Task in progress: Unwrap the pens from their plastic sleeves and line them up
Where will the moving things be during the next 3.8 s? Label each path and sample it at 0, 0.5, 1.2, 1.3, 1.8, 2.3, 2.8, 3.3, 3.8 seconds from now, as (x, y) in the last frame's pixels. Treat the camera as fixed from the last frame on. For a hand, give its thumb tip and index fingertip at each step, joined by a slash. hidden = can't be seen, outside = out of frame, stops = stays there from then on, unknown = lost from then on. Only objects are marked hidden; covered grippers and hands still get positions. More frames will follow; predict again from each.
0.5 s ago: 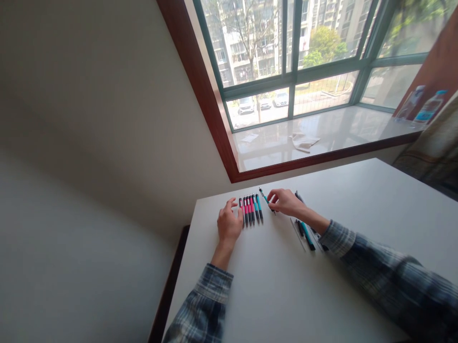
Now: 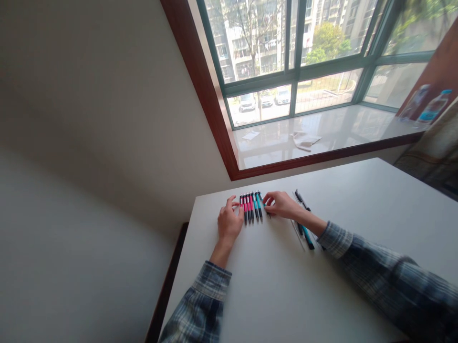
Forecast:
left hand: (241, 207)/(237, 196) (240, 207)/(237, 195) (241, 208)/(238, 195) (241, 208)/(238, 195) (240, 209)/(240, 198) (240, 210)/(242, 201) (240, 209)/(242, 200) (241, 208)/(243, 200) (258, 212)/(261, 205)
right hand: (267, 209)/(263, 205) (265, 207)/(262, 205) (264, 207)/(261, 204) (264, 206)/(262, 203) (289, 211)/(286, 206) (291, 218)/(288, 216) (290, 217)/(288, 218) (290, 213)/(288, 214) (292, 206)/(289, 206)

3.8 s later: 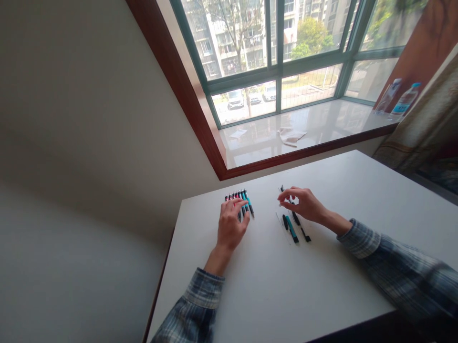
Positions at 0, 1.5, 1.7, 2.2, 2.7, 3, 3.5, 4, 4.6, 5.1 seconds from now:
black pen grip section: (285, 222) (268, 211) (267, 216) (269, 216) stops
small silver pen tip: (279, 202) (282, 199) (278, 206) (276, 210) (275, 212) stops
left hand: (247, 212)/(249, 204) (272, 214)/(276, 210) (270, 215)/(272, 210) (273, 216)/(273, 208) stops
right hand: (282, 203)/(280, 203) (284, 198)/(282, 195) (280, 204)/(278, 198) (278, 208)/(277, 204) (277, 210)/(275, 209) (277, 211)/(275, 210) (277, 212)/(279, 214) stops

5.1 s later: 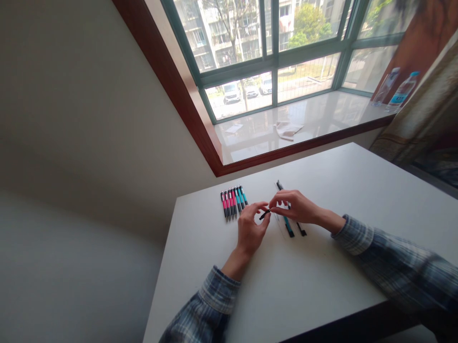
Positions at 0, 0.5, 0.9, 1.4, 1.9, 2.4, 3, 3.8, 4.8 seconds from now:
left hand: (269, 213)/(269, 206) (269, 213)/(270, 206) (267, 213)/(269, 201) (265, 216)/(269, 213) (266, 215)/(270, 210) (260, 213)/(268, 214) (271, 207)/(271, 217) (283, 229)/(280, 220) (287, 237)/(283, 227)
right hand: (272, 211)/(272, 211) (272, 210)/(276, 212) (277, 206)/(277, 206) (276, 214)/(277, 212) (278, 219)/(277, 214) (274, 214)/(274, 210) (271, 212)/(269, 210) (277, 198)/(275, 201) (275, 198)/(273, 200)

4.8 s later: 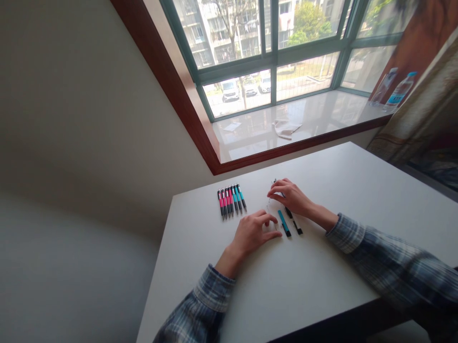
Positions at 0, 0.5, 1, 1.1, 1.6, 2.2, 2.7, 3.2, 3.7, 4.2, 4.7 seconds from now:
black pen grip section: hidden hidden hidden hidden hidden (266, 226) (263, 223) (259, 222) (255, 218) (253, 217) hidden
thin pen ink refill: (273, 217) hidden hidden hidden (275, 213) (274, 211) (269, 208) (265, 204) (262, 205) (255, 203) (252, 207)
left hand: (282, 236)/(278, 225) (283, 235)/(280, 228) (284, 234)/(281, 227) (284, 234)/(281, 227) (282, 235)/(279, 226) (280, 234)/(280, 223) (274, 225)/(275, 219) (269, 219)/(270, 214) (267, 210)/(268, 211) (259, 209)/(262, 211) (262, 208)/(267, 212)
right hand: (270, 196)/(269, 199) (268, 195)/(267, 199) (267, 197)/(267, 202) (267, 197)/(267, 203) (268, 196)/(268, 202) (268, 196)/(268, 202) (268, 197)/(266, 199) (266, 203)/(267, 206) (266, 207)/(267, 205) (279, 218)/(277, 213) (279, 227)/(278, 220)

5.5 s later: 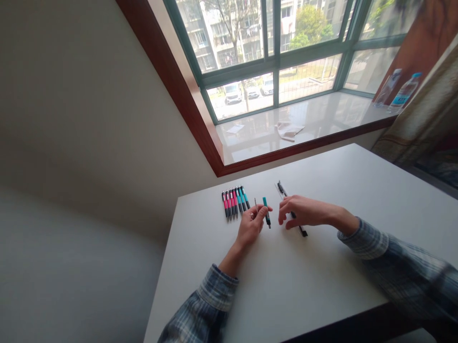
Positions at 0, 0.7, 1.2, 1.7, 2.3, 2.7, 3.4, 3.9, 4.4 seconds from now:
teal pen barrel: (267, 212) (271, 214) (274, 217) stops
thin pen ink refill: (256, 208) (261, 212) (265, 213) (264, 212) (269, 213) (284, 191) (276, 200) stops
left hand: (268, 206)/(272, 211) (274, 211)/(277, 216) (278, 215)/(280, 220) (277, 214)/(278, 219) (282, 218)/(278, 227) (282, 220)/(281, 223) (282, 219)/(282, 221) stops
right hand: (286, 228)/(282, 226) (280, 193)/(278, 191) (275, 203)/(273, 201) (275, 207)/(272, 203) (269, 219)/(269, 218) (284, 191)/(284, 191) (276, 208)/(275, 206) stops

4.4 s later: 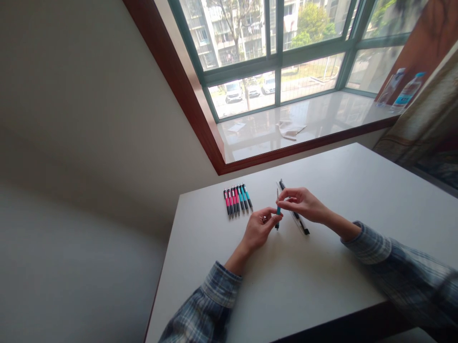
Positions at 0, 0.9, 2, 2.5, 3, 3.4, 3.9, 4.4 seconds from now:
teal pen barrel: (278, 216) (273, 205) (274, 209) (278, 218) stops
black pen grip section: hidden hidden (273, 202) (296, 180) (294, 181) (292, 184) (289, 189) (282, 199)
left hand: (283, 215)/(284, 217) (277, 206)/(276, 207) (277, 209)/(278, 211) (282, 215)/(285, 221) stops
right hand: (279, 205)/(279, 206) (273, 209)/(273, 208) (283, 198)/(282, 198) (303, 172)/(300, 170) (301, 173)/(297, 170) (298, 176)/(294, 173) (293, 181)/(290, 178) (285, 191)/(283, 189)

